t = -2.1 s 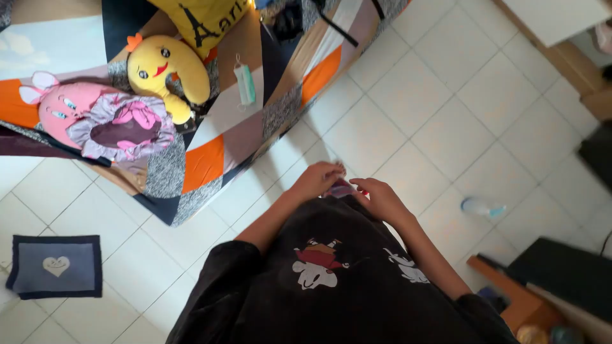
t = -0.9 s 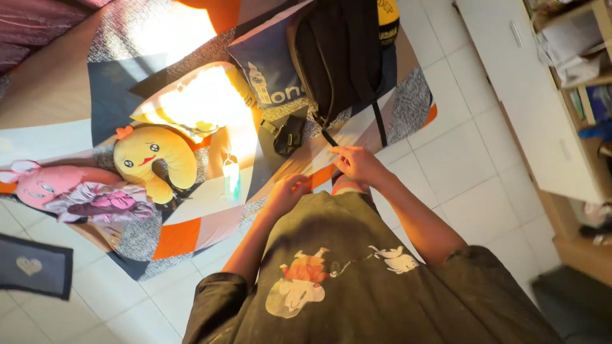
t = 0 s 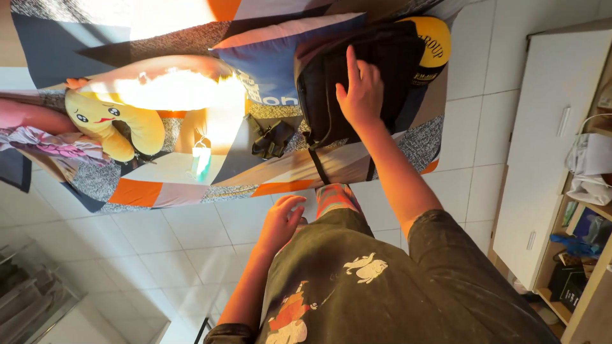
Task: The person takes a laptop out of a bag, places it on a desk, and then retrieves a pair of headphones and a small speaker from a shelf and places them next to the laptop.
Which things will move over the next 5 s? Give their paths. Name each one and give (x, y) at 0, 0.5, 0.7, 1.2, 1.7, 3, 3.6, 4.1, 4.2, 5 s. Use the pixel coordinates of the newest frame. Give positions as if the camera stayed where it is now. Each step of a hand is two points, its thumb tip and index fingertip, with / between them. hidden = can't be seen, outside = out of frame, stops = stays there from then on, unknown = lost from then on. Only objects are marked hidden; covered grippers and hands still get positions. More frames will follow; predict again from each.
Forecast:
black and grey backpack: (354, 84) (355, 99) (357, 128) (363, 213) (350, 328) outside outside outside outside outside
left hand: (302, 207)/(303, 200) (301, 199)/(302, 192) (299, 192)/(297, 180) (304, 227)/(296, 205) outside outside outside outside outside outside
right hand: (340, 85)/(350, 48) (333, 87)/(348, 68) (327, 144)/(345, 139) (338, 260)/(357, 269) outside outside outside outside outside outside

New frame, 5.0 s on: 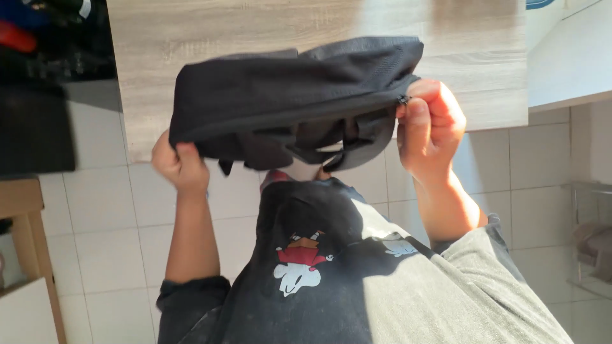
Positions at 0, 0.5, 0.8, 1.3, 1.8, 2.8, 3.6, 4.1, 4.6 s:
black and grey backpack: (296, 103) (294, 81) (292, 60) (286, 51) (287, 57) (297, 77) (306, 97) (305, 96) (248, 131)
left hand: (188, 138)/(194, 124) (215, 115)/(202, 108) (307, 104)/(291, 68) (295, 98)/(285, 74) (276, 102)/(272, 80) (279, 140)/(247, 79) (268, 154)/(225, 110) (250, 121)/(217, 82) (161, 158)/(161, 148)
right hand: (417, 99)/(405, 115) (369, 83)/(373, 88) (333, 88)/(337, 90) (314, 98)/(317, 68) (327, 104)/(324, 91) (318, 78)/(300, 61) (332, 115)/(319, 97) unknown

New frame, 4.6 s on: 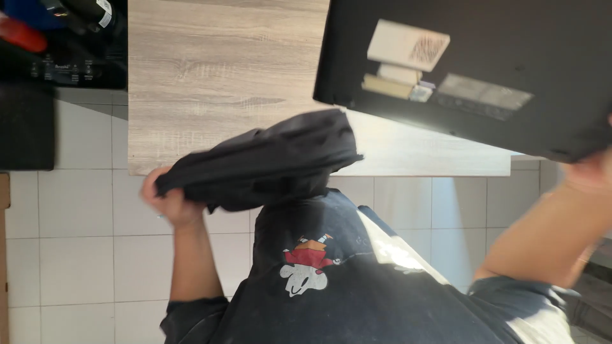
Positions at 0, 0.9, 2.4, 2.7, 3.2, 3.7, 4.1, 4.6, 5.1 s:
black and grey backpack: (263, 162) (193, 188) (188, 188) (189, 186) (199, 173) (232, 125) (193, 116) (202, 125) (217, 125)
dark ASUS laptop: (469, 67) (291, 82) (290, 97) (293, 96) (293, 98) (300, 87) stops
left hand: (176, 183)/(176, 171) (83, 208)/(77, 197) (96, 210)/(73, 201) (94, 201)/(75, 194) (89, 189)/(84, 178) (160, 140)/(141, 128) (154, 154)/(128, 135) (154, 192)/(100, 146) (140, 168)/(123, 151)
right hand: (595, 114)/(590, 76) (320, 89)/(315, 87) (335, 97)/(342, 80) (336, 93)/(343, 73) (339, 97)/(346, 79) (296, 60)/(291, 51) (118, 159)/(77, 139) (111, 176)/(104, 169) (93, 176)/(87, 165)

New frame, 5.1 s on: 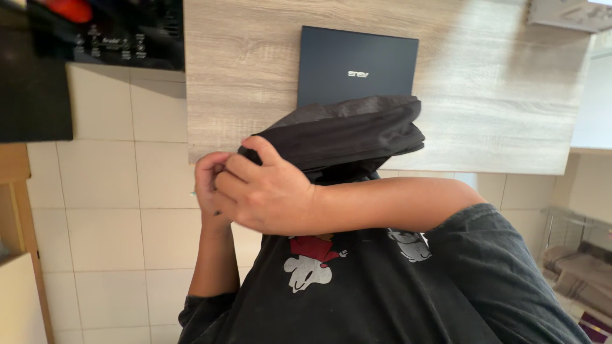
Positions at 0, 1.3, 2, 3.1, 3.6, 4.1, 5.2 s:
black and grey backpack: (339, 137) (368, 129) outside outside outside outside outside
left hand: (242, 174)/(224, 155) (319, 132)/(307, 130) outside/(578, 77) outside outside outside (455, 6)/(429, 13)
right hand: (235, 200)/(229, 188) (370, 147)/(371, 144) (471, 179)/(468, 150) (517, 84)/(530, 76) (519, 33)/(489, 24) (485, 30)/(481, 28) (541, 8)/(549, 4)

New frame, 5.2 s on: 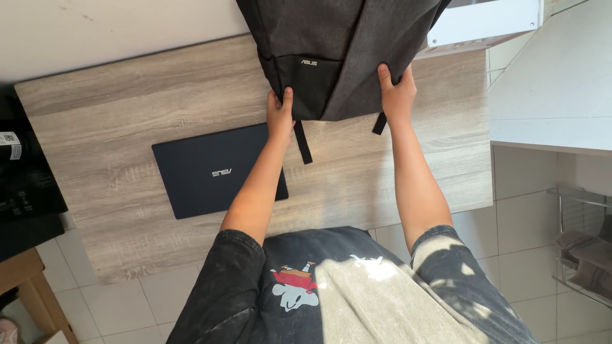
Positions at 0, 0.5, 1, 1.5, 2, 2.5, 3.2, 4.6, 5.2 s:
black and grey backpack: (344, 46) (344, 54) (343, 64) (342, 63) (345, 75) (345, 75) (345, 75) hidden hidden
dark ASUS laptop: (220, 171) (220, 171) (220, 171) (220, 171) (220, 171) (205, 185) (201, 206) hidden hidden
left hand: (290, 86)/(282, 85) (305, 120)/(283, 114) (292, 108)/(313, 100) (301, 109)/(314, 112) (297, 128)/(287, 118) (207, 214)/(197, 213) (191, 223)/(178, 219) outside outside
right hand: (382, 63)/(397, 51) (384, 102)/(412, 83) (381, 99)/(395, 86) (361, 113)/(368, 106) (354, 128)/(368, 116) (286, 188)/(289, 170) (289, 196)/(289, 174) outside outside

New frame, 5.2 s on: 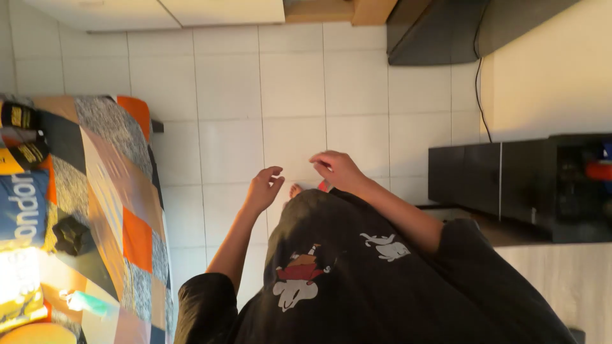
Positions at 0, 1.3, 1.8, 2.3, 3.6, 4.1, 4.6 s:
left hand: (283, 180)/(281, 170) outside outside outside outside outside outside
right hand: (315, 167)/(312, 163) outside outside outside outside outside outside

